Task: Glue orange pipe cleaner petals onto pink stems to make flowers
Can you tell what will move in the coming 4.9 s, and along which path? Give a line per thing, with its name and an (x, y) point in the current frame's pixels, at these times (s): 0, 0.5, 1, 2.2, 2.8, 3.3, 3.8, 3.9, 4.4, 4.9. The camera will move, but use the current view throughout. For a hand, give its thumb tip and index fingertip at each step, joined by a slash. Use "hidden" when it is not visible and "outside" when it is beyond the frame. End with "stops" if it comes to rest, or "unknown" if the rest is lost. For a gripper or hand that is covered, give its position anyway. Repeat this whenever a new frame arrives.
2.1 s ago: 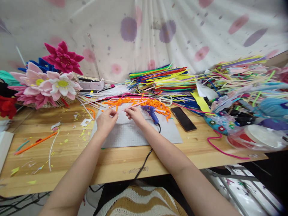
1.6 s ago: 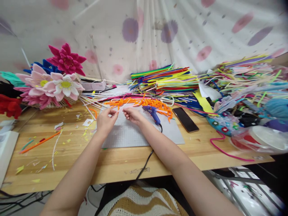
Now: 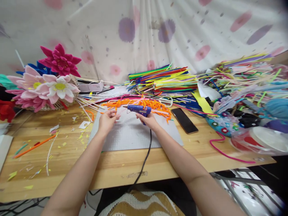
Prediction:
blue hot glue gun: (141, 110) (149, 96) (143, 112) (138, 114) (139, 114) (140, 113) (140, 113) (141, 113) (143, 111) (144, 111)
light pink pipe cleaner: (122, 109) (126, 115) (122, 113) stops
right hand: (136, 114)/(138, 118) (144, 99)/(142, 99) (138, 116)/(137, 113) (135, 120)/(134, 115) (135, 119)/(134, 115) (135, 118)/(135, 113) (136, 117)/(136, 112) (136, 117)/(136, 112) (138, 115)/(138, 112) (139, 115)/(139, 112)

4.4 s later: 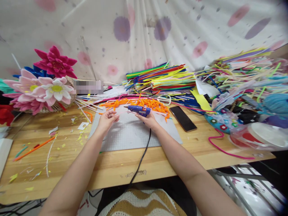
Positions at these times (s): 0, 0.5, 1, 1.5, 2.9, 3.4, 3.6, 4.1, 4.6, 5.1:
blue hot glue gun: (140, 111) (141, 111) (142, 110) (142, 110) (144, 108) (143, 109) (146, 108) (146, 111) (147, 115) (147, 115)
light pink pipe cleaner: (120, 112) (120, 112) (120, 112) (120, 112) (120, 113) (120, 114) (117, 114) (102, 111) (118, 112) (119, 112)
left hand: (120, 115)/(117, 113) (120, 116)/(116, 113) (120, 117)/(115, 114) (119, 118)/(115, 115) (119, 119)/(115, 116) (119, 118)/(115, 116) (113, 117)/(110, 114) (99, 116)/(95, 112) (115, 118)/(112, 115) (114, 120)/(111, 119)
right hand: (136, 115)/(136, 112) (137, 114)/(137, 112) (137, 114)/(137, 112) (138, 113)/(138, 111) (140, 111)/(141, 109) (139, 112)/(139, 111) (142, 111)/(143, 110) (143, 115)/(145, 111) (133, 117)/(133, 117) (127, 105)/(130, 106)

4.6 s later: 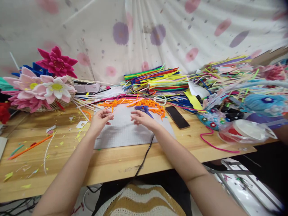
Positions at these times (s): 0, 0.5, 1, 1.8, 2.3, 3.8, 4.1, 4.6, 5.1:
light pink pipe cleaner: (117, 110) (118, 110) (118, 111) (118, 112) (118, 112) (117, 116) (116, 116) (115, 119) (111, 120)
left hand: (114, 115)/(111, 113) (113, 118)/(109, 117) (113, 119)/(110, 119) (114, 123)/(111, 116) (117, 116)/(113, 110) (117, 116)/(109, 109) (117, 116)/(109, 109) (118, 115)/(109, 110) (111, 110)/(105, 108)
right hand: (131, 115)/(131, 115) (125, 103)/(128, 105) (125, 102)/(127, 103) (124, 103)/(128, 104) (123, 104)/(127, 105) (122, 106)/(124, 106) (119, 109)/(122, 112) stops

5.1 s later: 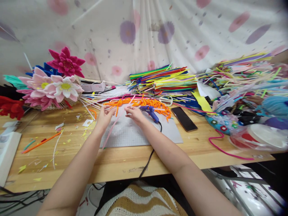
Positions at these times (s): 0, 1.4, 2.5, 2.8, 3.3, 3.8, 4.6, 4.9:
light pink pipe cleaner: (117, 120) (97, 110) (97, 112) (101, 112) (101, 114) (103, 111) (104, 112) (105, 113)
left hand: (116, 109)/(110, 107) (94, 109)/(95, 110) (94, 109)/(95, 108) (94, 110)/(97, 110) (98, 109)/(99, 110) (103, 110)/(104, 110) (104, 111)/(103, 111) (104, 111)/(103, 112)
right hand: (124, 108)/(126, 110) (126, 115)/(130, 117) (121, 109)/(124, 111) (119, 114)/(122, 114) (119, 125)/(119, 124) (120, 126)/(118, 127) (125, 121)/(124, 123) (124, 123)/(125, 123)

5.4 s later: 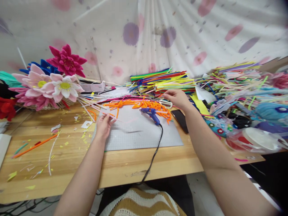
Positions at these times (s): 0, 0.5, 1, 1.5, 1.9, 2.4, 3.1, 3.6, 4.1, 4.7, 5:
light pink pipe cleaner: (114, 118) (115, 117) (115, 117) (115, 116) (107, 113) (102, 115) (106, 115) (110, 116) (107, 117) (110, 114) (112, 117)
white-handled scissors: (164, 103) (164, 102) (172, 96) (172, 87) (135, 123) (132, 120) (128, 117) (127, 116) (127, 115) (157, 94) (172, 103)
left hand: (111, 113)/(109, 114) (111, 115)/(111, 115) (111, 114)/(110, 115) (110, 113)/(110, 114) (104, 115)/(103, 115) (106, 114)/(104, 115) (107, 114)/(105, 115) (110, 115)/(108, 116) (110, 115)/(108, 116) (110, 114)/(108, 114) (112, 114)/(110, 115)
right hand: (163, 97)/(162, 97) (168, 104)/(166, 102) (176, 100)/(173, 97) (171, 92)/(172, 90) (135, 131)/(140, 122) (128, 125)/(134, 121) (123, 121)/(129, 118) (123, 119)/(128, 117) (123, 117)/(127, 117) (156, 99)/(158, 100) (173, 107)/(174, 104)

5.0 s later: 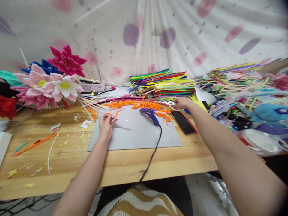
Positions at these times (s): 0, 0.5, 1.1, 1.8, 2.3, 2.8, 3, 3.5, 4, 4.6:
left hand: (111, 114)/(109, 115) (110, 115)/(108, 116) (113, 116)/(111, 116) (113, 115)/(112, 115) (111, 114)/(111, 115) (116, 116)/(115, 115) (116, 116)/(115, 115) (117, 115)/(116, 114) (112, 115)/(111, 113) (113, 116)/(113, 114)
right hand: (173, 107)/(174, 105) (171, 99)/(172, 94) (123, 120)/(124, 123) (128, 122)/(127, 125) (130, 125)/(129, 127) (129, 124)/(128, 126) (129, 124)/(128, 126) (128, 123)/(127, 125) (128, 121)/(128, 121) (129, 120)/(129, 122)

